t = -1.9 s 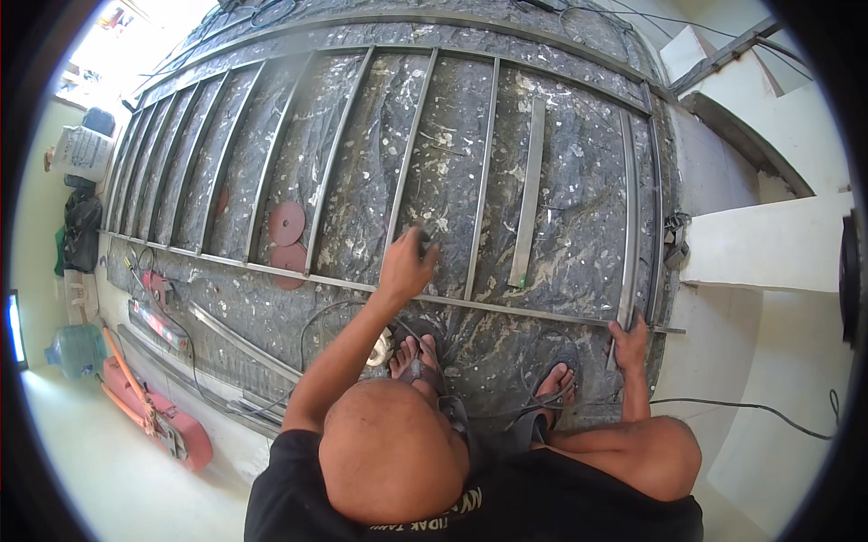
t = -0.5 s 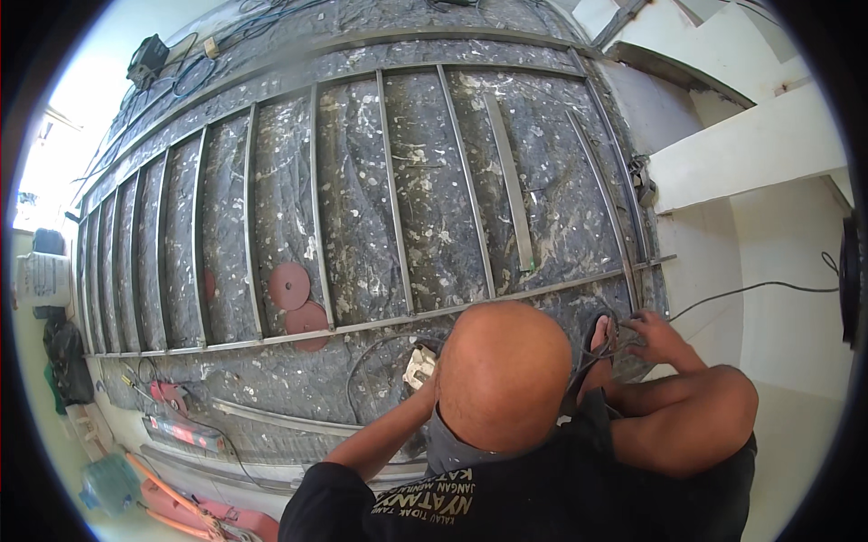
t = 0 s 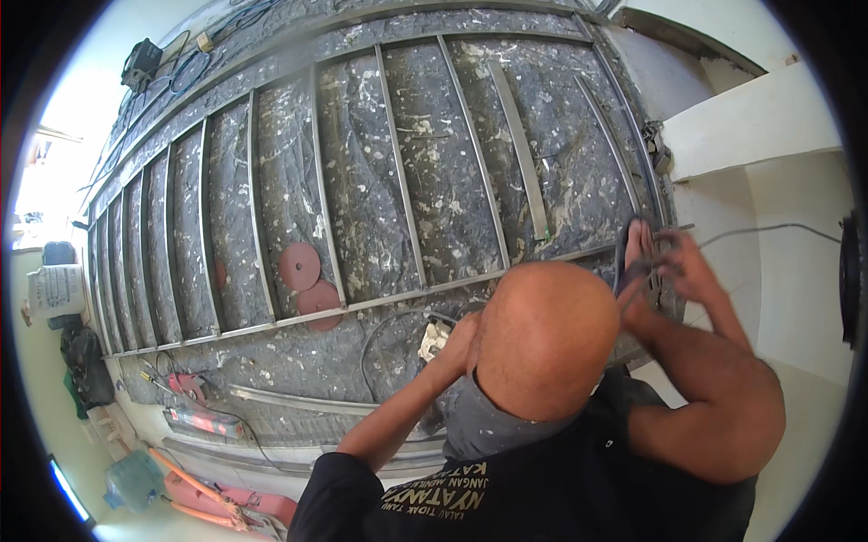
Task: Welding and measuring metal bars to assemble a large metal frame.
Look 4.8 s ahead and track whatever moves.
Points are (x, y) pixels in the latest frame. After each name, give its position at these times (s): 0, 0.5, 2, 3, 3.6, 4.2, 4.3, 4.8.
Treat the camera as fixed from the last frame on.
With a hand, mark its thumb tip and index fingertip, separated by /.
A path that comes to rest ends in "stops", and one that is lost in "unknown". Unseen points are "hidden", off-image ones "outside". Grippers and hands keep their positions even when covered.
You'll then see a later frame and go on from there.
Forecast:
silver tape measure: (660, 159) hidden (485, 95) (540, 59) (531, 54) (573, 78) (578, 83) (570, 70)
square steel crossbar: (479, 149) (479, 149) (479, 149) (479, 149) (479, 149) (464, 137) (471, 135) (464, 137)
left hand: (503, 341)/(499, 325) (311, 251)/(295, 240) (478, 55)/(478, 68) (380, 65)/(386, 65) (389, 60)/(393, 63) (459, 74)/(433, 75) (457, 69)/(440, 70) (441, 69)/(437, 73)
right hand: (661, 281)/(653, 262) (669, 164)/(662, 153) (502, 81)/(474, 71) (550, 63)/(528, 43) (537, 61)/(519, 41) (572, 93)/(574, 65) (577, 99)/(579, 72) (514, 60)/(511, 39)

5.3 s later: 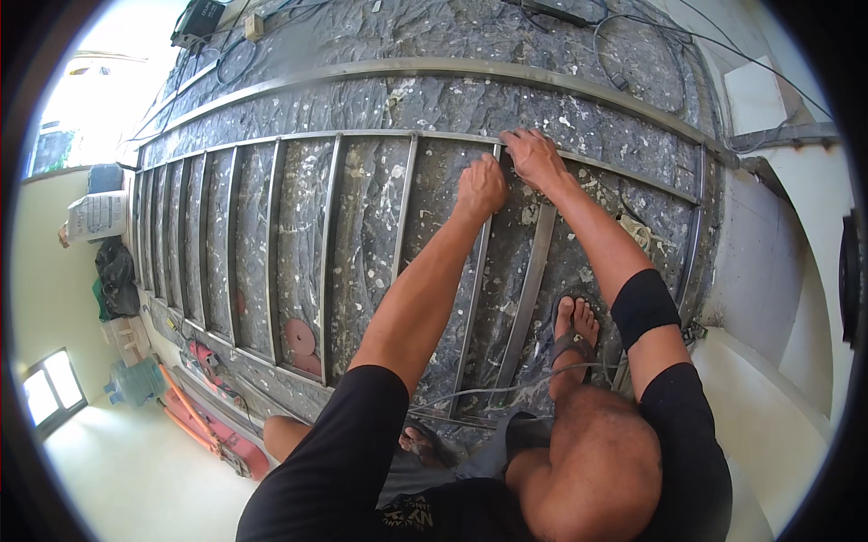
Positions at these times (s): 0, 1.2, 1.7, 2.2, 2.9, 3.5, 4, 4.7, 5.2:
black welding electrode holder: (553, 12) hidden hidden hidden (540, 5) outside (573, 102) (540, 161) (545, 159)
square steel crossbar: (480, 278) (480, 277) (482, 275) (479, 276) (478, 262) (478, 262) (479, 257) (483, 264) (485, 265)
left hand: (495, 170)/(488, 168) (502, 174)/(491, 166) (502, 172)/(493, 164) (508, 151)/(480, 158) (494, 149)/(475, 161) (464, 149)/(461, 167) (496, 241)/(465, 229) (493, 257)/(481, 254) (491, 255)/(481, 252)
right hand: (511, 152)/(503, 136) (503, 145)/(500, 135) (500, 139)/(501, 133) (547, 128)/(547, 121) (563, 31)/(560, 11) (564, 21)/(571, 19) (585, 149)/(590, 129) (565, 192)/(569, 166) (568, 189)/(574, 166)

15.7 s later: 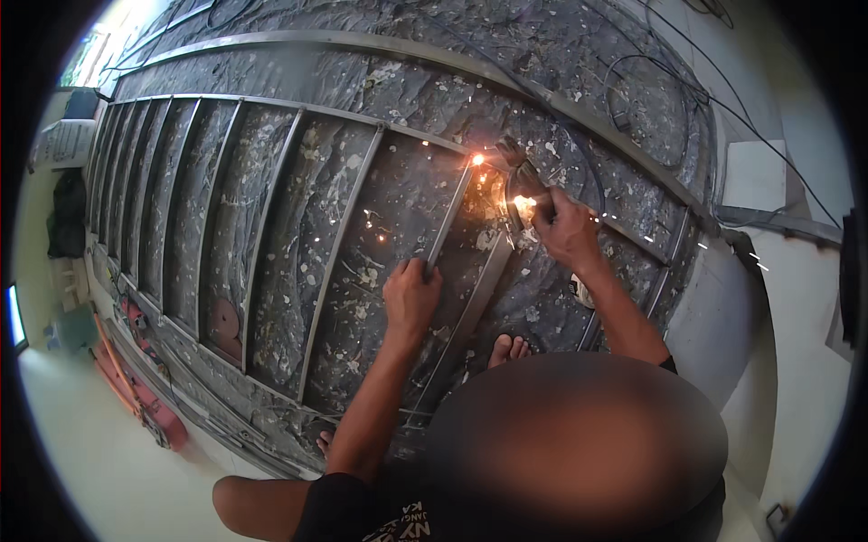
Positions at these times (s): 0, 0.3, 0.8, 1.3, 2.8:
black welding electrode holder: (529, 183) (525, 189) (519, 188) (518, 191) (543, 163)
left hand: (433, 268)/(422, 269) (432, 272)/(422, 269) (432, 273)/(422, 268) (435, 273)/(423, 268) (414, 307)/(402, 294)
right hand: (537, 207)/(546, 196) (534, 212)/(543, 202) (528, 212)/(537, 199) (530, 216)/(536, 198) (561, 194)/(568, 162)

